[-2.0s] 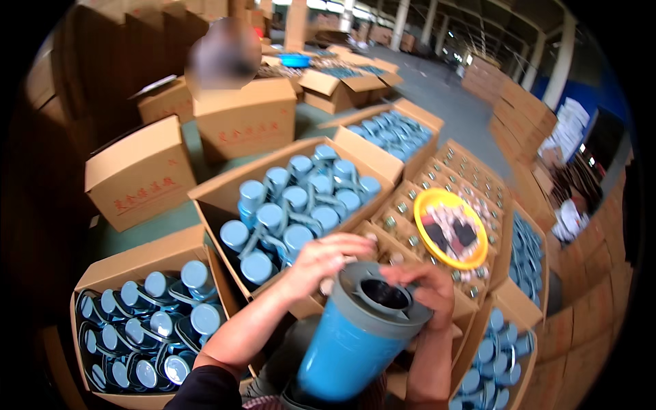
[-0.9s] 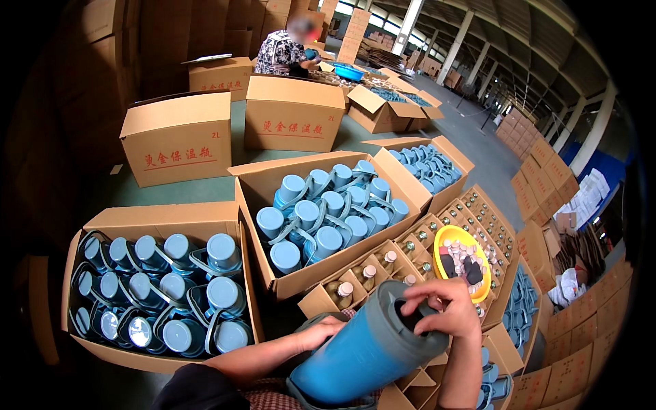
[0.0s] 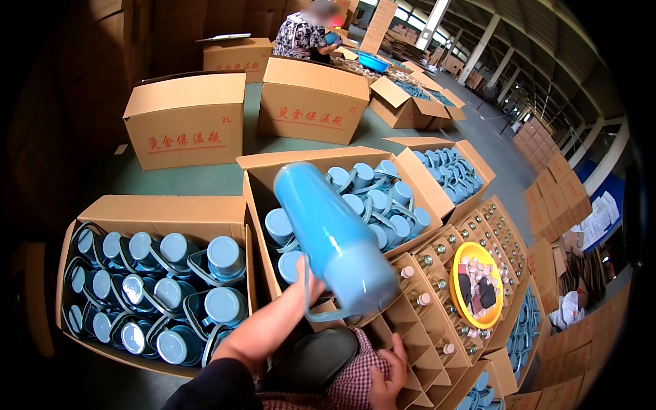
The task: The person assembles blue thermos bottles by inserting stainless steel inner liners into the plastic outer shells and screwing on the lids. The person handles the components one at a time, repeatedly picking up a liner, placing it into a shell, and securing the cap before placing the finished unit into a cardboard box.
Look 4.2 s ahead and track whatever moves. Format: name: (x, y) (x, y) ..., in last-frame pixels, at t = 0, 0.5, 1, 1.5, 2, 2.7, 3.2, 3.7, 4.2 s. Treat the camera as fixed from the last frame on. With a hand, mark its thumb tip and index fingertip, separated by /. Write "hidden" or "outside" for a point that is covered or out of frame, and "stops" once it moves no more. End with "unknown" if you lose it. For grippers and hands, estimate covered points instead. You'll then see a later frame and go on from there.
blue thermos with handle: (330, 236) (270, 181) (269, 191) stops
blue thermos with handle: (307, 188) (307, 188) (305, 183) (311, 173) (425, 248) (391, 356) (362, 350) (391, 346) (400, 360)
round grey thermos base cap: hidden hidden hidden hidden hidden (427, 313) (394, 298) (426, 299) (368, 247)
left hand: (313, 240)/(328, 240) (286, 196)/(293, 196) (314, 194)/(310, 190) (315, 170)/(306, 170) (373, 303)/(377, 276) (332, 402)/(350, 397) (292, 248)/(425, 253) (396, 316)/(410, 290) (361, 230)/(370, 234)
right hand: (370, 368)/(378, 356) (345, 355)/(345, 351) (342, 358)/(342, 353) (342, 356)/(342, 352) (428, 294)/(405, 286) (439, 320)/(432, 314) (438, 301)/(424, 270) (411, 281)/(410, 273) (405, 303)/(418, 289)

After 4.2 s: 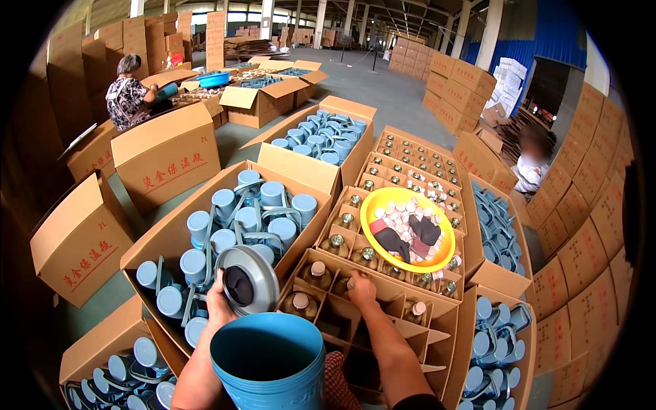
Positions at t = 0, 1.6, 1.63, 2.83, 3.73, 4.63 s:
blue thermos with handle: (271, 374) (271, 374) (271, 374) (311, 402) (298, 392) (304, 390)
round grey thermos base cap: (246, 281) (224, 258) (222, 261) (306, 359) (292, 343) (315, 345)
shiny silver inner liner: (347, 286) (304, 361) (303, 361) hidden hidden hidden
left hand: (225, 272)/(242, 266) (180, 260)/(187, 242) (179, 268)/(185, 248) (275, 396)/(286, 359) (290, 379)/(270, 347) (310, 372)/(310, 354)
right hand: (346, 292)/(350, 272) (328, 362)/(327, 346) (324, 356)/(323, 341) (388, 352)/(357, 336) (323, 338)/(333, 337) (373, 311)/(304, 298)

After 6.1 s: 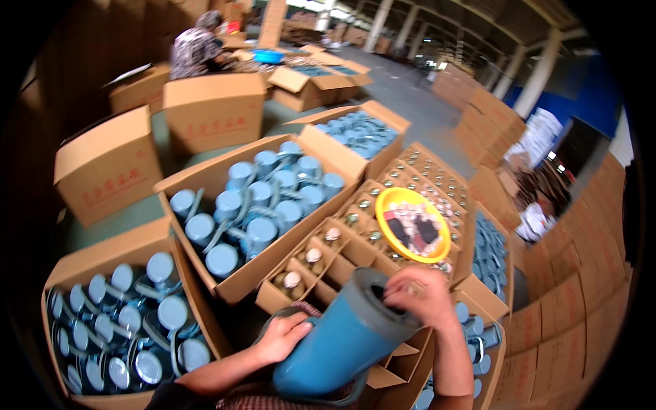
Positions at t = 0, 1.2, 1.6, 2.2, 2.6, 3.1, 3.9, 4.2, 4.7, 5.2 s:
blue thermos with handle: (343, 343) (228, 185) (220, 187) stops
blue thermos with handle: (222, 260) (222, 260) (222, 260) (222, 260) (222, 260) (222, 260) (223, 259) (223, 215) (356, 181) (420, 207)
left hand: (308, 326)/(310, 327) (217, 207)/(225, 202) (229, 224)/(217, 212) (202, 227)/(199, 226) (196, 213)/(195, 214) (198, 216)/(194, 217) (204, 225)/(199, 220) (203, 224)/(198, 221) (201, 224)/(195, 219) (204, 234)/(198, 229)
right hand: (397, 299)/(398, 286) (234, 179)/(234, 171) (232, 203)/(230, 195) (292, 253)/(287, 248) (261, 285)/(257, 281) (249, 284)/(245, 281) (224, 255)/(232, 247) (236, 196)/(249, 200) (436, 222)/(430, 221) (406, 240)/(410, 241)

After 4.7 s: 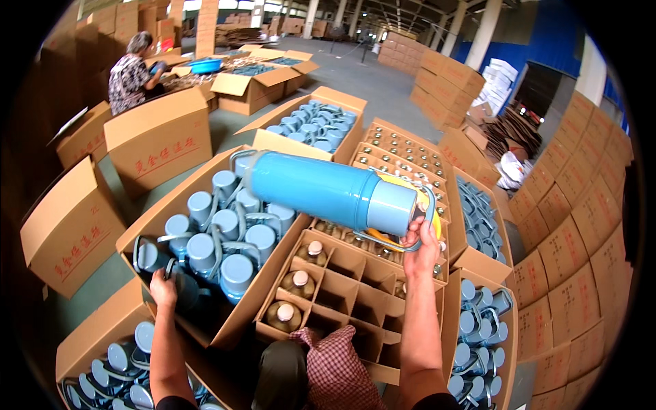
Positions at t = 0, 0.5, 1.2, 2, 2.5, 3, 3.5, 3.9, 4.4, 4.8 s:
blue thermos with handle: (323, 193) (399, 197) (407, 209) stops
blue thermos with handle: (183, 290) (181, 291) (174, 278) (303, 345) (313, 367) (302, 376) (324, 362) (318, 352) stops
round grey thermos base cap: hidden hidden hidden (293, 269) (310, 285) (288, 322) (322, 307) (312, 276) (317, 263) (288, 261)
shiny silver inner liner: (407, 291) (407, 291) (407, 291) (407, 291) (407, 291) (407, 291) (407, 291) (407, 291) (402, 291) (432, 285)
left hand: (171, 275)/(164, 271) (178, 285)/(170, 281) (138, 251)/(139, 250) outside outside (236, 273)/(264, 253) (265, 332)/(294, 270) (281, 277)/(279, 264) (304, 272)/(297, 256) (288, 270)/(309, 274)
right hand: (424, 218)/(418, 217) (392, 235)/(396, 236) (404, 266)/(414, 255) (353, 260)/(331, 256) (306, 271)/(312, 275) (309, 336)/(312, 323) (372, 301)/(317, 262) (368, 281)/(371, 276) (400, 297)/(404, 281) (446, 287)/(448, 262)

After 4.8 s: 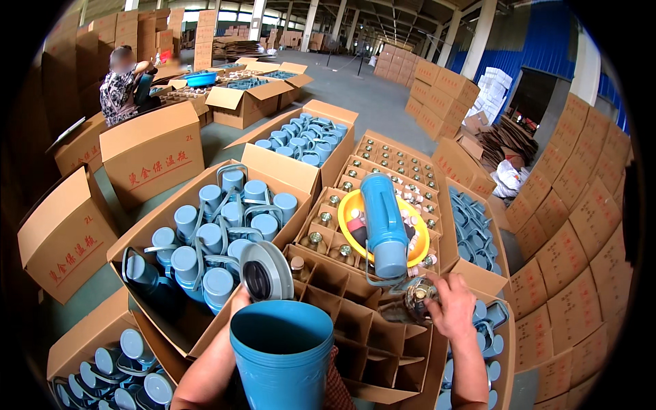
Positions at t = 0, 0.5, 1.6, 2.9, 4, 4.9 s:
blue thermos with handle: (284, 361) (284, 361) (284, 361) (283, 382) (299, 383) (286, 371)
round grey thermos base cap: (265, 275) (211, 248) (234, 284) (285, 328) (298, 317) (271, 305)
shiny silver inner liner: (412, 300) (278, 266) (292, 334) hidden hidden hidden
left hand: (265, 283)/(287, 288) (230, 254)/(254, 240) (207, 305)/(196, 268) (290, 362)/(275, 329) (332, 352)/(322, 331) (243, 373)/(249, 360)
right hand: (428, 302)/(430, 277) (304, 317)/(277, 290) (321, 282)/(303, 264) (325, 314)/(312, 322) (346, 282)/(283, 283) (353, 391)/(327, 374)

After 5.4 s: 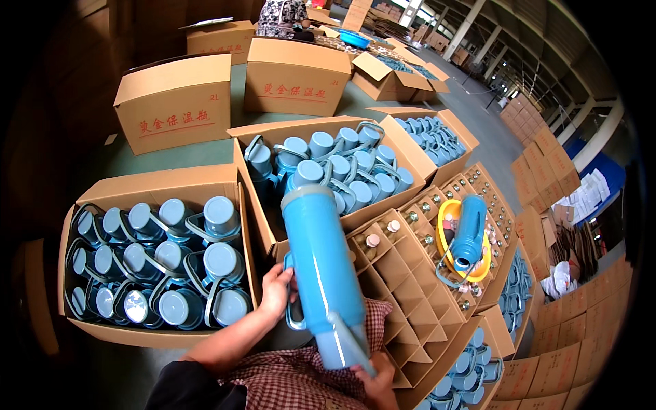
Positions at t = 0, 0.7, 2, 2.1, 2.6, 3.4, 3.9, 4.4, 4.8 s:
blue thermos with handle: (323, 269) (296, 201) (280, 187) (280, 187) (280, 187) (280, 187) (280, 187) (280, 187) hidden
blue thermos with handle: (309, 173) (309, 173) (304, 174) (305, 174) (343, 144) (361, 301) (343, 284) (330, 275) (330, 275)
round grey thermos base cap: hidden hidden hidden hidden hidden (402, 246) (398, 228) (320, 190) (328, 188)
shiny silver inner liner: hidden (345, 260) (345, 260) (345, 260) hidden hidden hidden hidden (431, 194)
left hand: (289, 267)/(295, 267) (282, 217)/(277, 192) (333, 184)/(320, 171) (335, 186)/(321, 173) (349, 134)/(335, 124) (369, 214)/(376, 215) (372, 232)/(379, 218) (306, 183)/(315, 190) (366, 208)/(372, 221)
right hand: (352, 367)/(359, 366) (304, 192)/(301, 185) (289, 242)/(284, 237) (289, 244)/(285, 239) (338, 218)/(334, 214) (409, 252)/(404, 252) (420, 219)/(408, 209) (339, 265)/(341, 246) (419, 192)/(437, 145)

